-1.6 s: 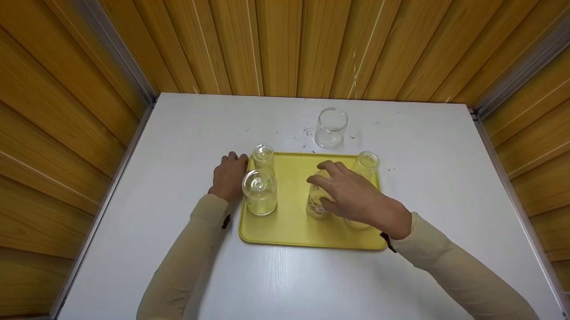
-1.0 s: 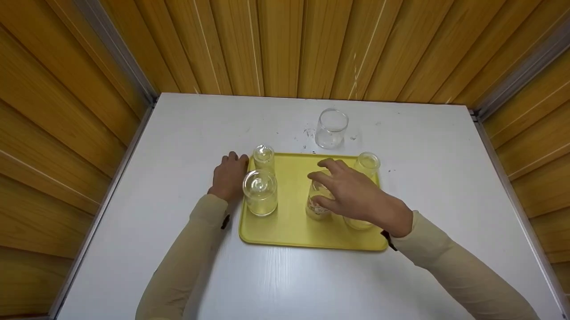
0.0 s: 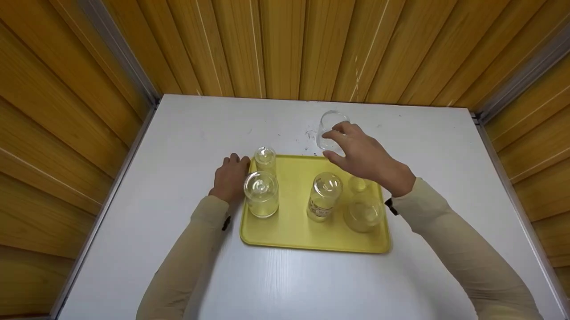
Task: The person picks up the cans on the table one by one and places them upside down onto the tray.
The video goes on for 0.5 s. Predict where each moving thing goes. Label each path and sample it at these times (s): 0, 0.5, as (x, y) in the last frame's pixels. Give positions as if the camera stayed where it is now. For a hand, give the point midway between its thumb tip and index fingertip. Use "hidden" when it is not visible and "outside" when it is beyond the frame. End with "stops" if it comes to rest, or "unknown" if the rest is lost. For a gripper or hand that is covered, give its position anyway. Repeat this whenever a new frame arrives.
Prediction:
right hand: (329, 150) (332, 134)

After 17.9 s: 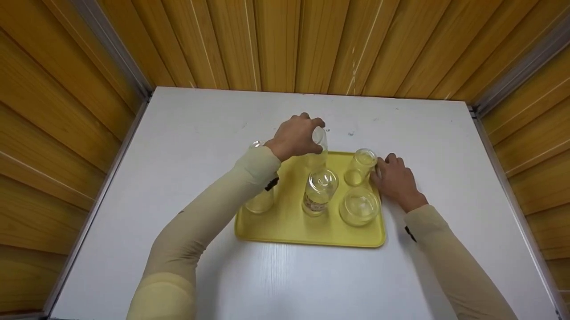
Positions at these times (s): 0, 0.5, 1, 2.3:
left hand: (327, 140) (329, 151) (330, 156) (337, 151)

